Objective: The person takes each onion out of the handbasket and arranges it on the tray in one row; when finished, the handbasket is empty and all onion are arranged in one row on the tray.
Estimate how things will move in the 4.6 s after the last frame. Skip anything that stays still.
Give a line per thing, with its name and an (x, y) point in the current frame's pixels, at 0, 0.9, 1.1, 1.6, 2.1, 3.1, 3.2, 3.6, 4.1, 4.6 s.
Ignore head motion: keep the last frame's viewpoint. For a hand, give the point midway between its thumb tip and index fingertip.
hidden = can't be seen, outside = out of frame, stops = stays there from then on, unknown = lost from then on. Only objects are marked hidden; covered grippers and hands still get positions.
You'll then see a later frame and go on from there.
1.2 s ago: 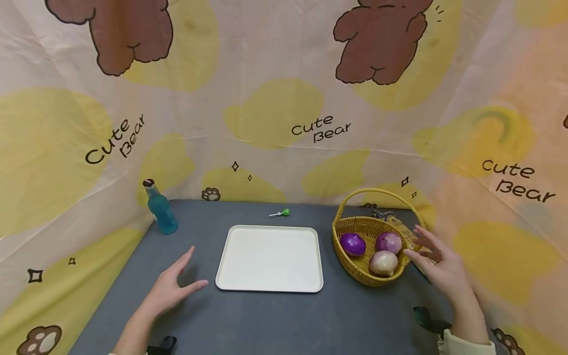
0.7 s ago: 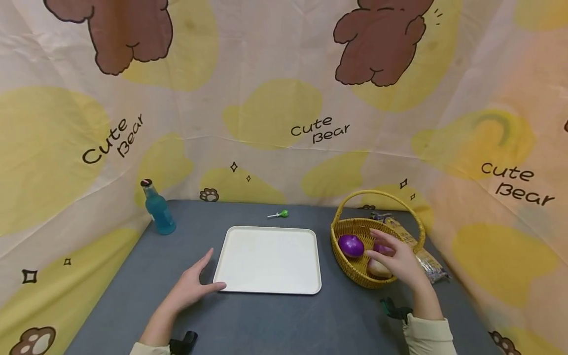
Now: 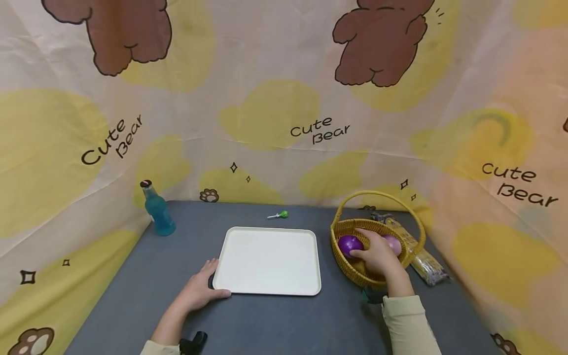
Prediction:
dark purple onion: (351, 246) (350, 244) (352, 240) (349, 234) (335, 232) (305, 231) (303, 231) (291, 232) (282, 235) (271, 238)
right hand: (351, 240) (344, 242) (347, 237) (345, 233) (329, 231) (301, 232) (298, 232) (287, 233) (277, 235) (266, 239)

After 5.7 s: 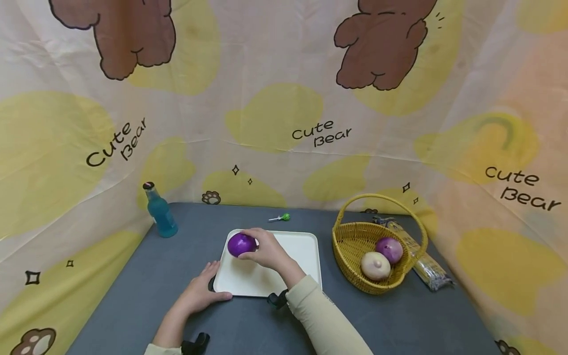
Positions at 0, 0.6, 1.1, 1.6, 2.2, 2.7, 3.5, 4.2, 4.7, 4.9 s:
right hand: (235, 245) (231, 251) (230, 251) (231, 245) (233, 236) (246, 228) (280, 227) (312, 229) (336, 237) (349, 241)

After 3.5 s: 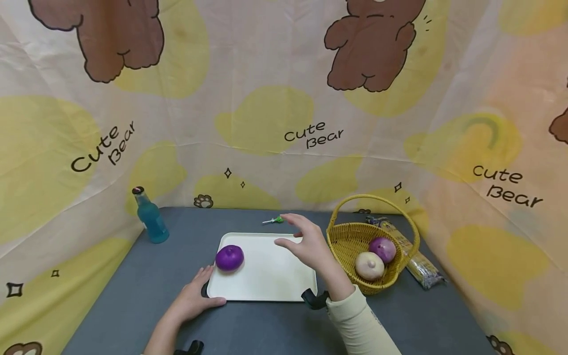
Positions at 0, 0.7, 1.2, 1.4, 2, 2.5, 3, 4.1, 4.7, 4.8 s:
white onion: (369, 265) (369, 265) (369, 265) (368, 266) (368, 266) (367, 270) (363, 268) (347, 247) (330, 245) (327, 246)
right hand: (274, 229) (306, 231) (330, 238) (343, 242) (360, 254) (360, 267) (357, 266) (342, 245) (323, 243) (320, 243)

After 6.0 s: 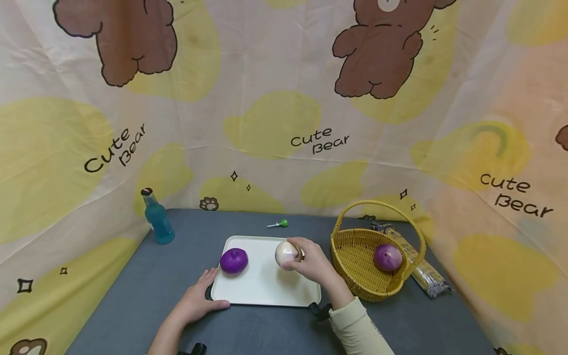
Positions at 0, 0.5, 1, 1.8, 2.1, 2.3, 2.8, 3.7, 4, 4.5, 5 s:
white onion: (288, 254) (274, 257) (267, 262) stops
right hand: (281, 252) (267, 253) (259, 258) (258, 256) (265, 248) (270, 243) (284, 238) (325, 236) (339, 237) (357, 239) (366, 249)

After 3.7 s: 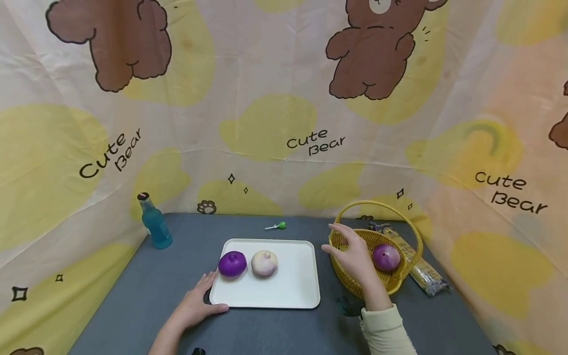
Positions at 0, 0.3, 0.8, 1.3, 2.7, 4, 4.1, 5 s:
light purple onion: (386, 257) (386, 257) (383, 256) (380, 255) (369, 252) (309, 254) (305, 255) (293, 261)
right hand: (323, 236) (336, 238) (355, 239) (364, 249) (365, 251) (304, 257) (299, 257) (286, 262)

